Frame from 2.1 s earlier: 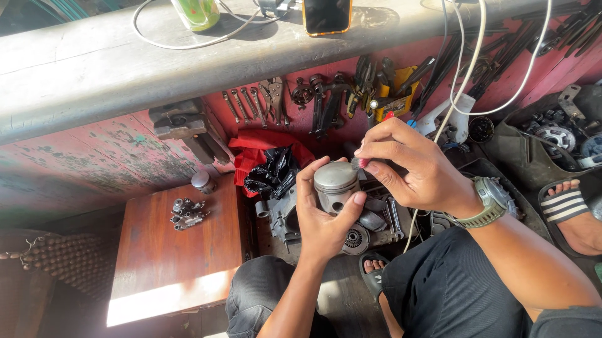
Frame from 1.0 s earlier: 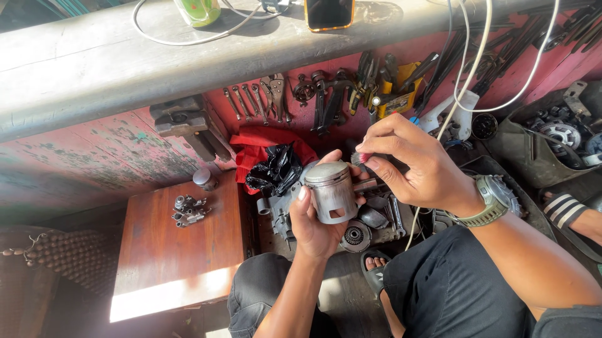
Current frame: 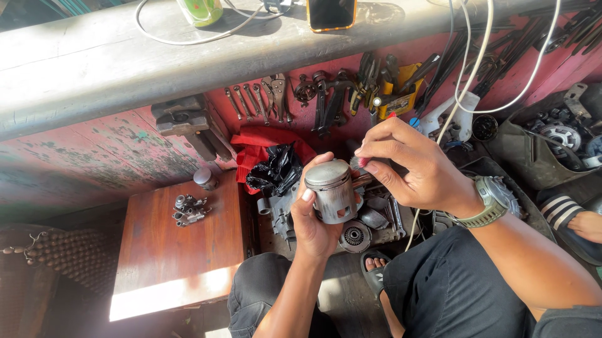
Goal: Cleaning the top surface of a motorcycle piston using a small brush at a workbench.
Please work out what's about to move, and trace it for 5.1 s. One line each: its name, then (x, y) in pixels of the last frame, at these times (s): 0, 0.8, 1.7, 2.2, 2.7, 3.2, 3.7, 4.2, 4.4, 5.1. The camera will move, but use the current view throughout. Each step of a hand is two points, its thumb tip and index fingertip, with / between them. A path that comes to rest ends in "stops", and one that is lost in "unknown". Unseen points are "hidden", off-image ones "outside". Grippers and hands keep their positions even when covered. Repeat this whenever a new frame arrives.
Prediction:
small red-handled brush: (363, 161) (363, 161) (361, 163) (355, 174) (357, 171) (366, 160) (364, 163) (361, 166) stops
left hand: (308, 193)/(328, 155) (303, 194)/(333, 156) (297, 193)/(330, 157) (303, 192)/(330, 157) (307, 191)/(334, 154) (316, 203)/(336, 156) (331, 195)/(338, 152) (305, 187)/(341, 151) (309, 190)/(338, 152) (305, 188)/(336, 147)
right hand: (365, 161)/(356, 154) (365, 162)/(355, 154) (363, 161)/(353, 156) (358, 176)/(342, 172) (359, 172)/(345, 168) (368, 161)/(357, 156) (367, 164)/(356, 156) (363, 166)/(351, 159) stops

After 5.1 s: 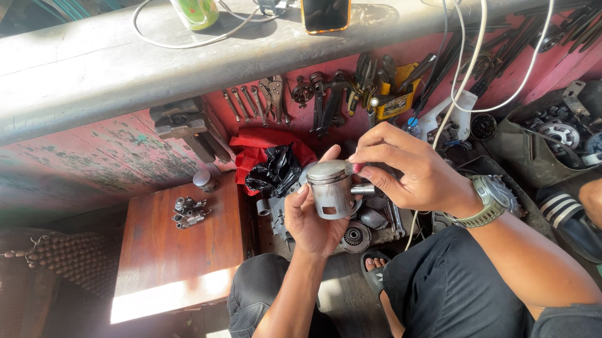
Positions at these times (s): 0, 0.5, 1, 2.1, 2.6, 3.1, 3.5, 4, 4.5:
small red-handled brush: (357, 167) (357, 168) (357, 168) (358, 168) (356, 172) (355, 170) (356, 177) (350, 186) (352, 173)
right hand: (358, 167)/(346, 161) (359, 167)/(347, 161) (360, 167)/(347, 161) (360, 168)/(347, 162) (358, 171)/(346, 167) (358, 170)/(346, 166) (359, 178)/(346, 174) (353, 188)/(338, 180) (358, 174)/(347, 170)

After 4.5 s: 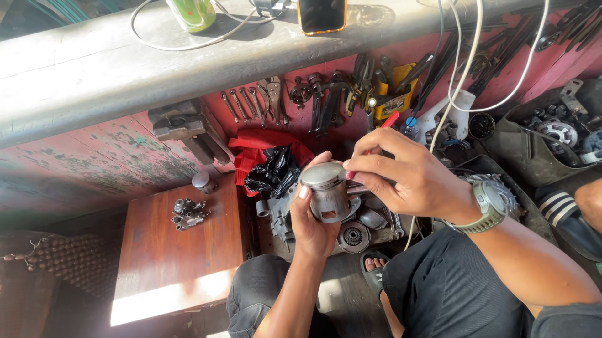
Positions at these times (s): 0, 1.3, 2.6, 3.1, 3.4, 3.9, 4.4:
small red-handled brush: (351, 174) (349, 175) (360, 169) (356, 172) (361, 164) stops

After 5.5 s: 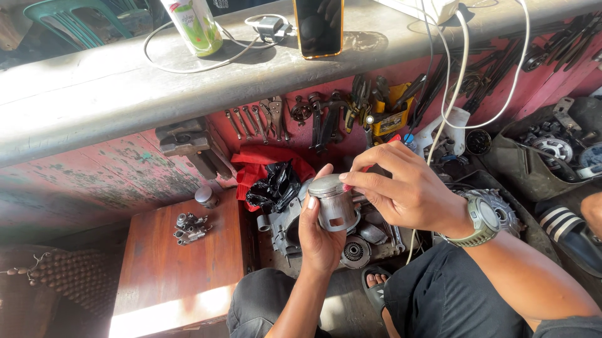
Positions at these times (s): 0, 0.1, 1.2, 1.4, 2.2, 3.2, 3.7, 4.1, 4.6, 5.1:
right hand: (358, 181)/(346, 183) (356, 190)/(343, 191) (357, 183)/(346, 183) (353, 192)/(341, 192) (359, 183)/(346, 183) (357, 192)/(339, 194) (358, 184)/(344, 185) (357, 184)/(343, 184) (354, 193)/(338, 193) (357, 186)/(339, 187)

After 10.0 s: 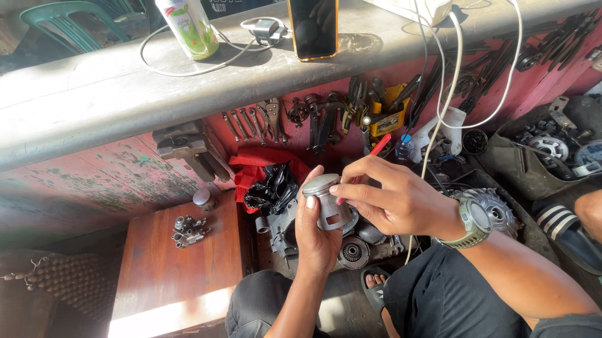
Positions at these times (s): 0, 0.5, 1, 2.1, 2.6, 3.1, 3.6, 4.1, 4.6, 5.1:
left hand: (309, 198)/(315, 169) (310, 200)/(317, 168) (315, 199)/(320, 168) (323, 202)/(313, 173) (341, 196)/(312, 169) (334, 196)/(310, 169) (342, 199)/(311, 167) (311, 200)/(310, 168) (305, 201)/(307, 168) (299, 203)/(313, 168)
right hand: (350, 196)/(335, 195) (356, 182)/(340, 184) (352, 192)/(334, 196) (355, 179)/(341, 182) (354, 177)/(338, 178) (354, 181)/(336, 182) (356, 181)/(340, 183) (357, 179)/(339, 181) (356, 180)/(339, 183) (360, 172)/(347, 173)

